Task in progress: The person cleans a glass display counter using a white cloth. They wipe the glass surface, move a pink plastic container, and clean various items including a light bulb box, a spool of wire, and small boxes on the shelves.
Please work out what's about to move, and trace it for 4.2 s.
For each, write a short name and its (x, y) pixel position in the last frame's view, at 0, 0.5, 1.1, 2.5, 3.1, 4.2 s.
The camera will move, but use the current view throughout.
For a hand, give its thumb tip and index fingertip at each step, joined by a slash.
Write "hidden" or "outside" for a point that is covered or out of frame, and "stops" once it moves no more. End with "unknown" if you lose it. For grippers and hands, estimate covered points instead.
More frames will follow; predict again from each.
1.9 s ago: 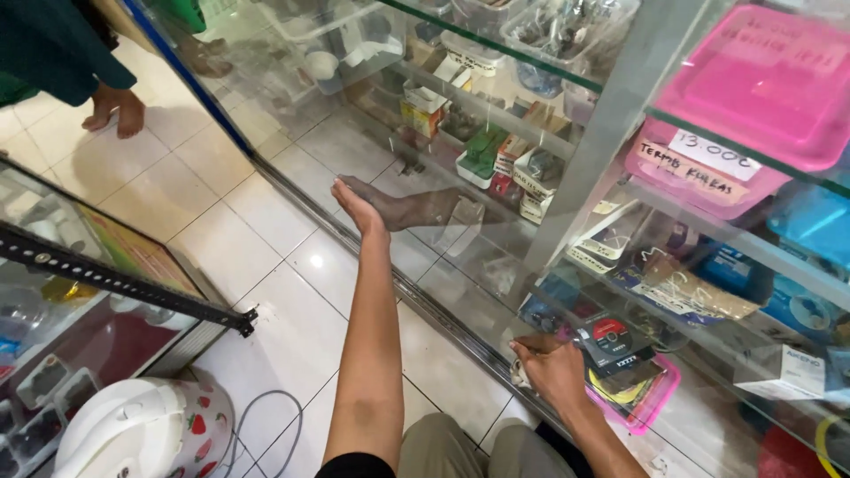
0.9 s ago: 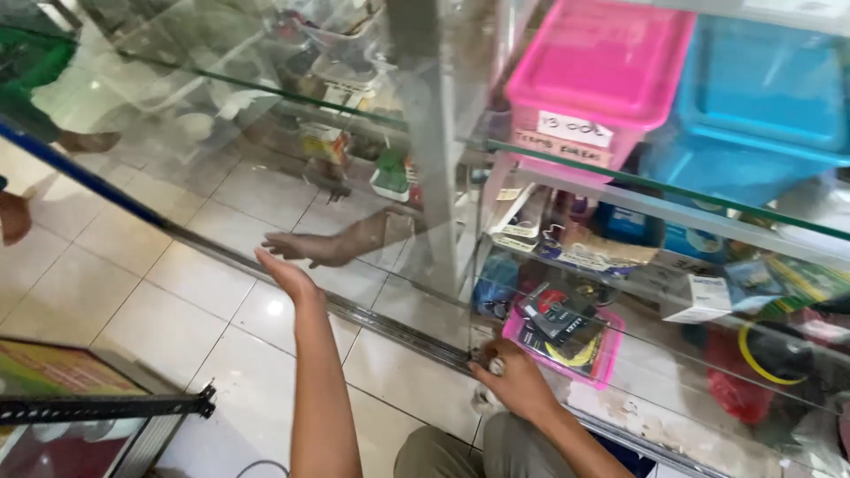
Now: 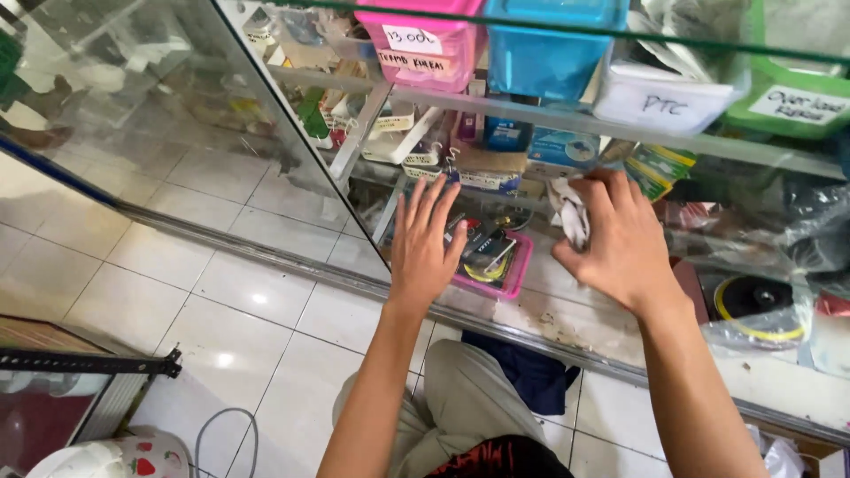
white cloth: (568, 212) (573, 205) (584, 240) (777, 409) outside (769, 358)
clear bag of black and yellow sanding pads: (750, 308) (750, 308) (750, 308) (750, 308) (750, 308) (671, 281)
left hand: (464, 224)/(459, 190) (435, 323)/(436, 300) (469, 286)/(470, 258) (700, 329)/(703, 340) (800, 361)/(806, 343) (731, 294)/(684, 273)
right hand: (563, 242)/(575, 187) (561, 235)/(573, 188) (588, 256)/(576, 233) (770, 388)/(756, 399) outside (767, 324)/(785, 313)

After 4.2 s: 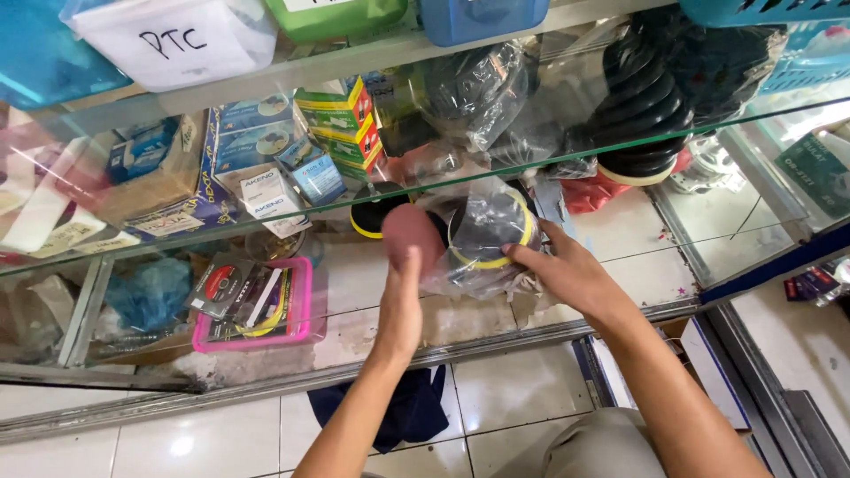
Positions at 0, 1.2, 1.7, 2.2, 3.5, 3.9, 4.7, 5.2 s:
white cloth: (527, 283) hidden hidden (527, 284) (539, 304) (530, 312) (588, 303) (505, 273)
clear bag of black and yellow sanding pads: (475, 236) (749, 176) (733, 176) stops
dark 40W light bulb box: hidden (501, 236) (501, 236) (500, 235) (503, 246) (500, 246) (536, 243) (656, 245)
left hand: (420, 239)/(407, 233) (735, 229)/(699, 163) (586, 369)/(583, 357) (510, 282)/(466, 260) (523, 296)/(442, 253) (527, 299)/(462, 257) (530, 301)/(493, 274) (493, 284)/(493, 260)
right hand: (493, 250)/(530, 225) (786, 204)/(819, 205) (525, 420)/(499, 377) (527, 263)/(527, 257) (543, 312)/(542, 299) (542, 323)/(542, 302) (597, 318)/(601, 290) (505, 314)/(496, 294)

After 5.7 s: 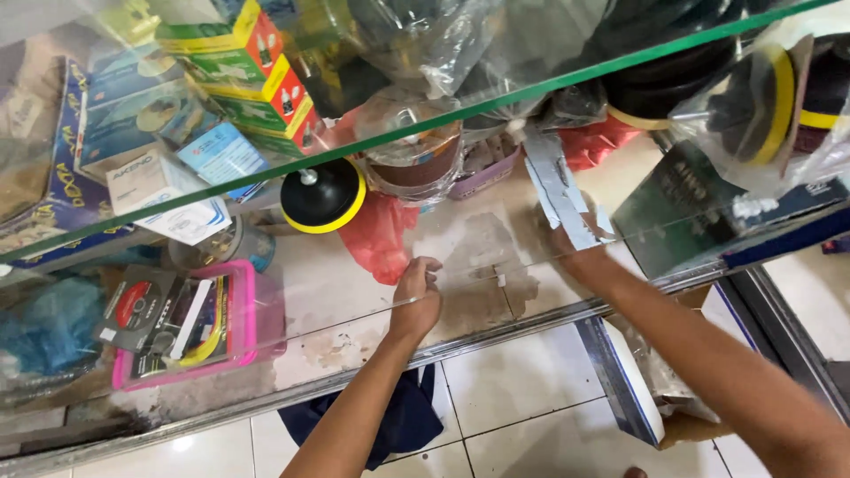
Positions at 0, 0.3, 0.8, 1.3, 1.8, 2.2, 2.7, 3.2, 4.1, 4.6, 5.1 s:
white cloth: hidden hidden hidden hidden hidden (401, 322) (392, 225) (434, 202) (615, 145) (629, 169) (618, 206)
wrapped stack of cutting discs: (412, 149) (412, 149) (412, 149) (412, 149) (412, 149) (412, 149) (406, 151) (400, 154) (423, 168) (432, 207) (435, 203)
left hand: (425, 287)/(438, 265) (409, 283)/(420, 267) (394, 258)/(386, 256) (397, 278)/(387, 271) (362, 288)/(345, 254) (373, 284)/(336, 244) (444, 326)/(435, 320) (371, 214)/(350, 198) (447, 208)/(369, 133) (453, 263)/(379, 179) (457, 258)/(375, 176)
right hand: (532, 218)/(529, 210) (520, 248)/(520, 235) (517, 194)/(515, 185) (432, 256)/(423, 233) (409, 294)/(399, 288) (412, 325)/(406, 320) (374, 234)/(354, 136) (461, 205)/(407, 147) (578, 167)/(593, 122) (616, 177)/(592, 131) (605, 228)/(566, 180)

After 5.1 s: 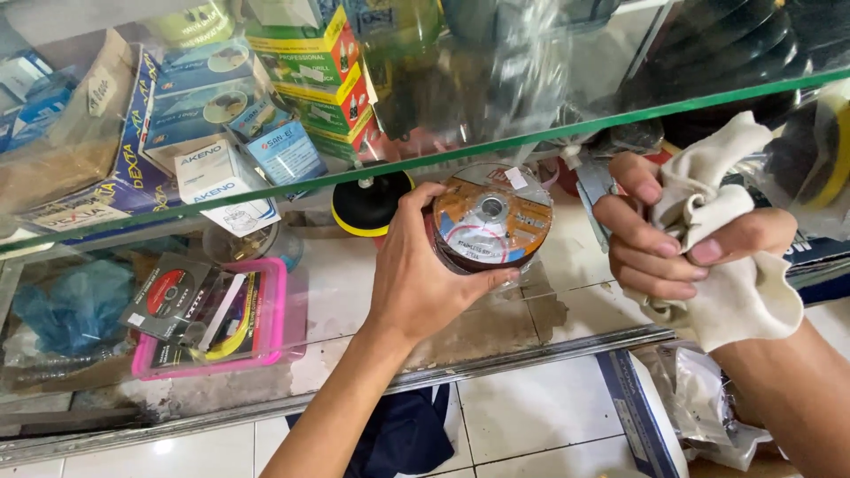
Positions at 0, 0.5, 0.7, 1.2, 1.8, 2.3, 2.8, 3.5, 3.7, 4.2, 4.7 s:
white cloth: (717, 232) (586, 163) (497, 215) (539, 228) (636, 224) (809, 157) (622, 200) (634, 215) (631, 212) (750, 193) (724, 215)
wrapped stack of cutting discs: (491, 219) (489, 223) (484, 233) (508, 234) (519, 226) (550, 220) (564, 209) (581, 212) (582, 211) (693, 189) (686, 194)
left hand: (515, 275)/(438, 187) (513, 279)/(438, 194) (515, 287)/(436, 189) (496, 290)/(462, 200) (463, 275)/(483, 204) (540, 282)/(481, 195) (568, 291)/(504, 182) (572, 280)/(512, 182) (577, 275)/(518, 178) (680, 260)/(620, 161) (625, 276)/(591, 169)
right hand: (702, 252)/(659, 203) (581, 198)/(590, 144) (512, 227)/(489, 194) (563, 238)/(546, 221) (611, 269)/(591, 213) (749, 149)/(759, 167) (584, 269)/(601, 146) (603, 282)/(610, 159) (593, 286)/(612, 160) (694, 262)/(737, 138) (656, 265)/(721, 169)

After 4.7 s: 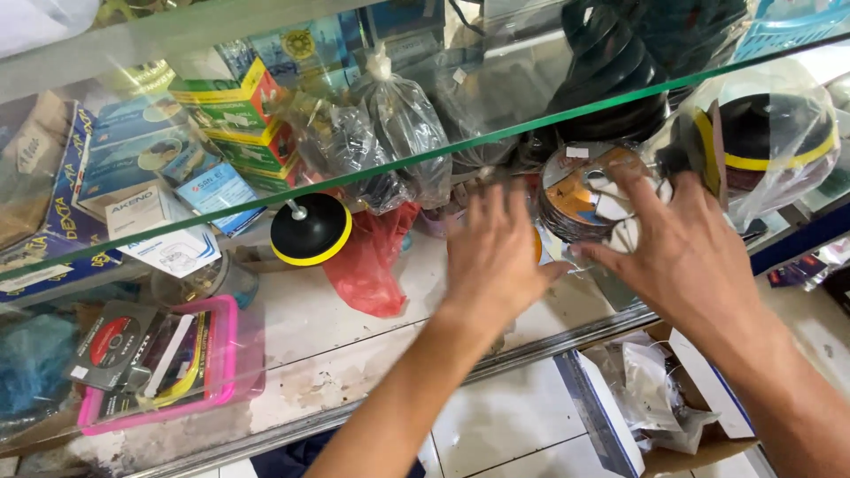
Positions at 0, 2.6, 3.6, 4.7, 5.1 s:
white cloth: (627, 212) hidden (554, 159) (597, 138) (705, 165)
wrapped stack of cutting discs: (591, 197) (592, 224) stops
stack of orange-labelled cutting discs: (534, 243) (603, 188) (563, 197) (554, 178) (557, 165)
left hand: (557, 276)/(515, 181) (613, 230)/(571, 150) (601, 233)/(530, 137) (510, 162)/(523, 138) (558, 176)/(561, 149)

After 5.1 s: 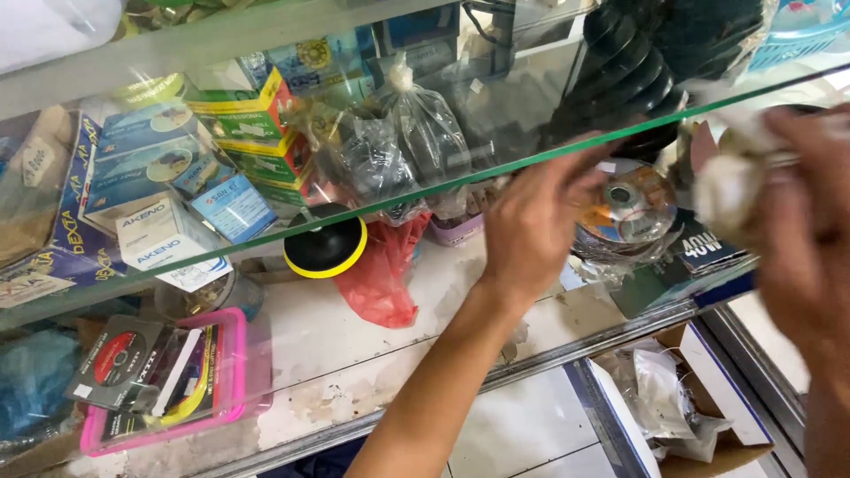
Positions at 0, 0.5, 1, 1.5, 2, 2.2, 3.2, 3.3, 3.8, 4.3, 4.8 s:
white cloth: (737, 173) (677, 201) (694, 301) (483, 306) (482, 153) (460, 151) (343, 220) (303, 240) (380, 209) (459, 218) (529, 238)
stack of orange-labelled cutting discs: (582, 173) (600, 183) (619, 196) (619, 196) (619, 196) (619, 196) (619, 196) (619, 196) (619, 196) (619, 196) hidden
black and yellow backing pad: (325, 242) (325, 242) (325, 242) (325, 242) (325, 242) (325, 242) (279, 276) (281, 285) (295, 278) (268, 268) (392, 302)
knotted clear bags of black parts: (398, 149) (398, 149) (403, 150) (408, 144) (458, 118) (441, 104) (361, 173) stops
left hand: (584, 184)/(586, 156) (659, 254)/(657, 192) (406, 169)/(367, 140) (432, 203)/(362, 141) (439, 231)/(424, 188) (475, 236)/(405, 171) (263, 250)/(287, 242) (278, 244)/(303, 233) (271, 255)/(313, 233) (244, 259)/(288, 228) (412, 288)/(391, 263)
right hand: (765, 177)/(756, 122) (701, 199)/(693, 150) (612, 305)/(629, 308) (463, 284)/(475, 277) (462, 163)/(477, 103) (434, 161)/(445, 114) (353, 238)/(354, 191) (323, 274)/(308, 232) (417, 202)/(423, 168) (475, 162)/(471, 179) (504, 183)/(545, 236)

